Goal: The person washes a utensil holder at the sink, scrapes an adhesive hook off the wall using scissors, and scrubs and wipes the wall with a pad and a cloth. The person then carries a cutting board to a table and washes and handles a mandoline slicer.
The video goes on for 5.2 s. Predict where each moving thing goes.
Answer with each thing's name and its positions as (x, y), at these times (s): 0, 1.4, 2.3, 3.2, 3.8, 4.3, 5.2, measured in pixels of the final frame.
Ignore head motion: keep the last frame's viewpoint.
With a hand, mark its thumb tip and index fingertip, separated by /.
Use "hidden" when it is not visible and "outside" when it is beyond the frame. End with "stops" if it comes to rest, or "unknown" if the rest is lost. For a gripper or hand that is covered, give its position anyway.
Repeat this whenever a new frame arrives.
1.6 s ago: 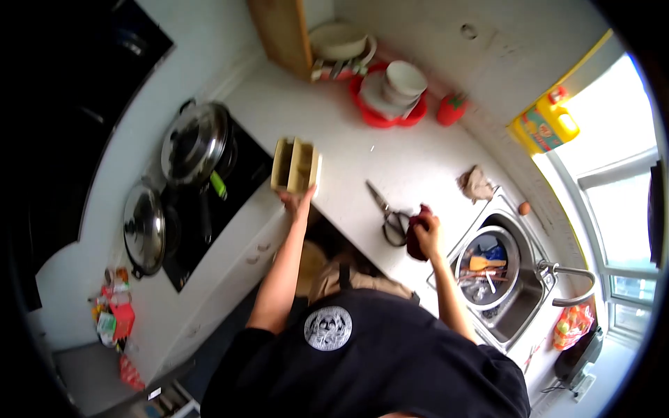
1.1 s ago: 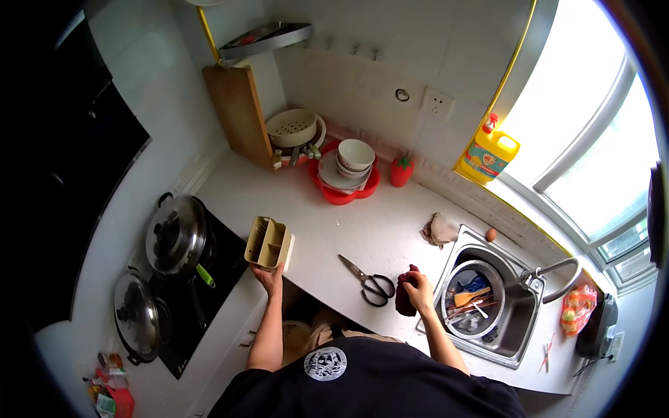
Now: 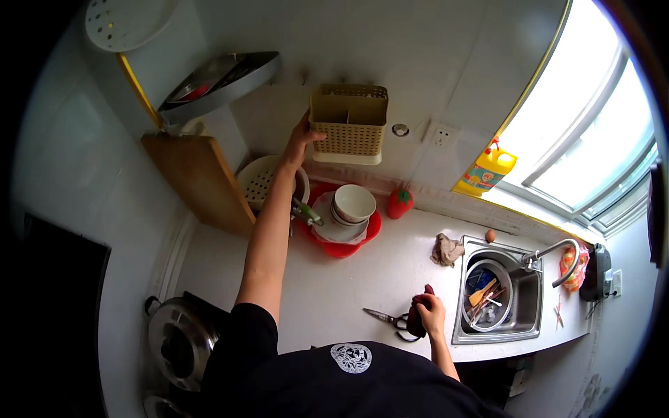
wooden cutting board: (199, 183) (199, 183) (199, 183) (201, 184) (208, 184) (217, 177) (203, 180)
dark red cloth: (418, 313) (409, 298) (407, 297) (404, 302) (403, 310) (401, 292) (401, 292)
left hand: (324, 134)/(318, 105) (322, 129)/(321, 106) (328, 138)/(312, 105) (239, 188)/(200, 185) (226, 244)/(231, 246) (241, 237)/(249, 234) (226, 240)/(230, 233)
right hand: (419, 305)/(423, 296) (410, 286)/(413, 278) (407, 285)/(409, 277) (402, 293)/(402, 286) (402, 300)/(402, 291) (295, 223)/(294, 209) (206, 162)/(210, 155)

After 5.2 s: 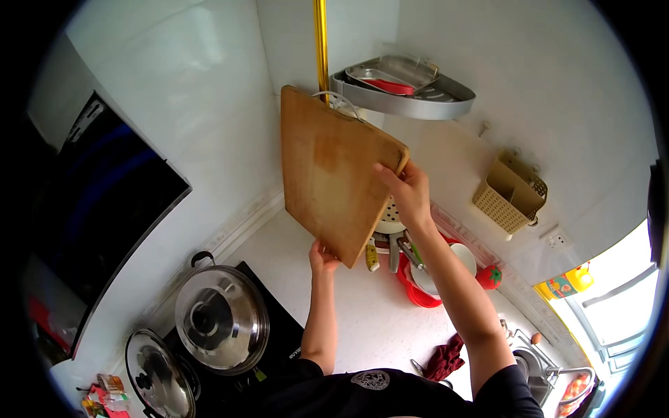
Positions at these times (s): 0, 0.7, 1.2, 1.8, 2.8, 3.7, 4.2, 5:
wooden cutting board: (334, 172) (394, 242) (517, 398) outside hidden hidden hidden hidden
left hand: (320, 238)/(326, 233) (328, 282)/(336, 276) (407, 371)/(417, 366) outside outside outside outside outside
right hand: (378, 168)/(379, 161) (472, 299)/(472, 280) outside unknown

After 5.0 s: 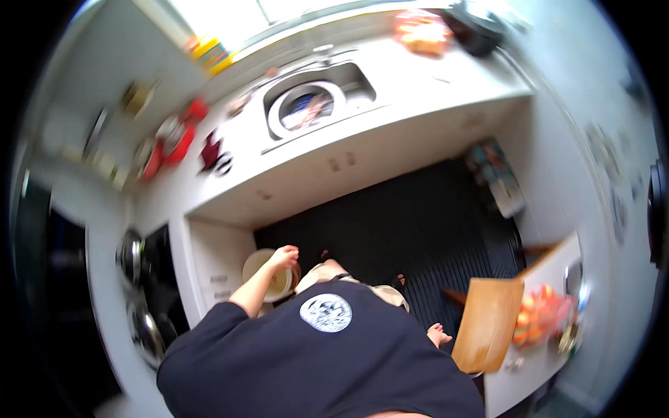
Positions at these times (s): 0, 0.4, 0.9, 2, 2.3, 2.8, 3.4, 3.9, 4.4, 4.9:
dark red cloth: (210, 152) (210, 152) (210, 152) (210, 152) (209, 151) (221, 167) (244, 165) (242, 131) (230, 152) (228, 151)
black-handled scissors: (219, 165) (219, 165) (219, 165) (236, 136) (222, 122) stops
left hand: (294, 252)/(295, 250) (241, 261)/(245, 262) (222, 247)/(227, 247) (208, 228)/(208, 227) (202, 170)/(199, 159) (200, 187)/(205, 184) (180, 216)/(177, 209) (186, 224)/(179, 220) (116, 180)/(110, 182) (94, 166)/(84, 163)
right hand: (453, 336)/(443, 331) (412, 222)/(418, 223) (287, 144)/(288, 141) (242, 143)/(243, 136) (225, 129)/(227, 122) (211, 179)/(208, 170) (240, 157)/(236, 148) (228, 140)/(230, 124) (217, 168)/(214, 151) (214, 167)/(212, 151)

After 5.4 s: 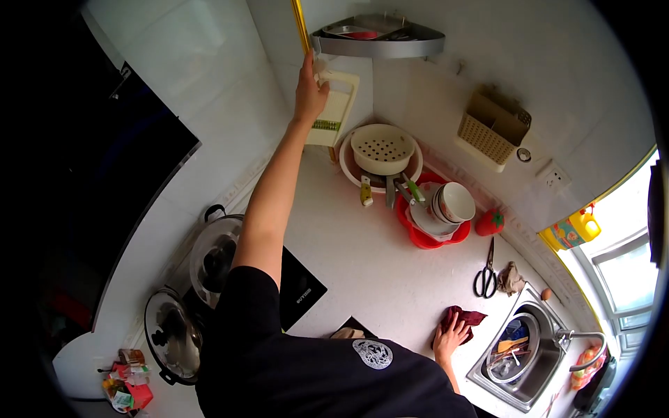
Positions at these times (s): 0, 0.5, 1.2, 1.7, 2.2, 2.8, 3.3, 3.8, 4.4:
dark red cloth: hidden hidden (460, 322) (460, 322) (460, 323) (460, 322) (460, 322) (488, 335) (488, 335)
cream and green mandoline slicer: (330, 111) (319, 109) (315, 115) (306, 113) (311, 133) (298, 154) (341, 199) (458, 319) (503, 376)
left hand: (321, 78)/(311, 50) (300, 73)/(311, 50) (299, 71)/(308, 53) (297, 68)/(314, 49) (297, 94)/(311, 78) (284, 124)/(290, 107) (328, 172)/(331, 150) (454, 317)/(456, 298) (513, 380)/(520, 371)

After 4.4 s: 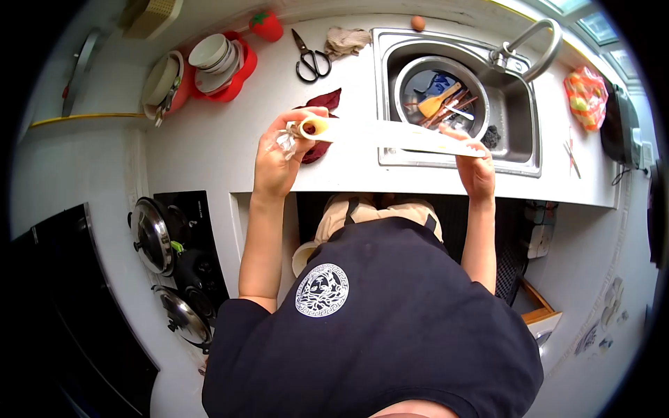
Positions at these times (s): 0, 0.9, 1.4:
cream and green mandoline slicer: (392, 137) (406, 137) (443, 149)
left hand: (307, 134)/(310, 113) (316, 127)/(324, 106) (405, 170)/(401, 147)
right hand: (469, 152)/(460, 145) (467, 142)/(468, 119) (476, 143)/(471, 132)

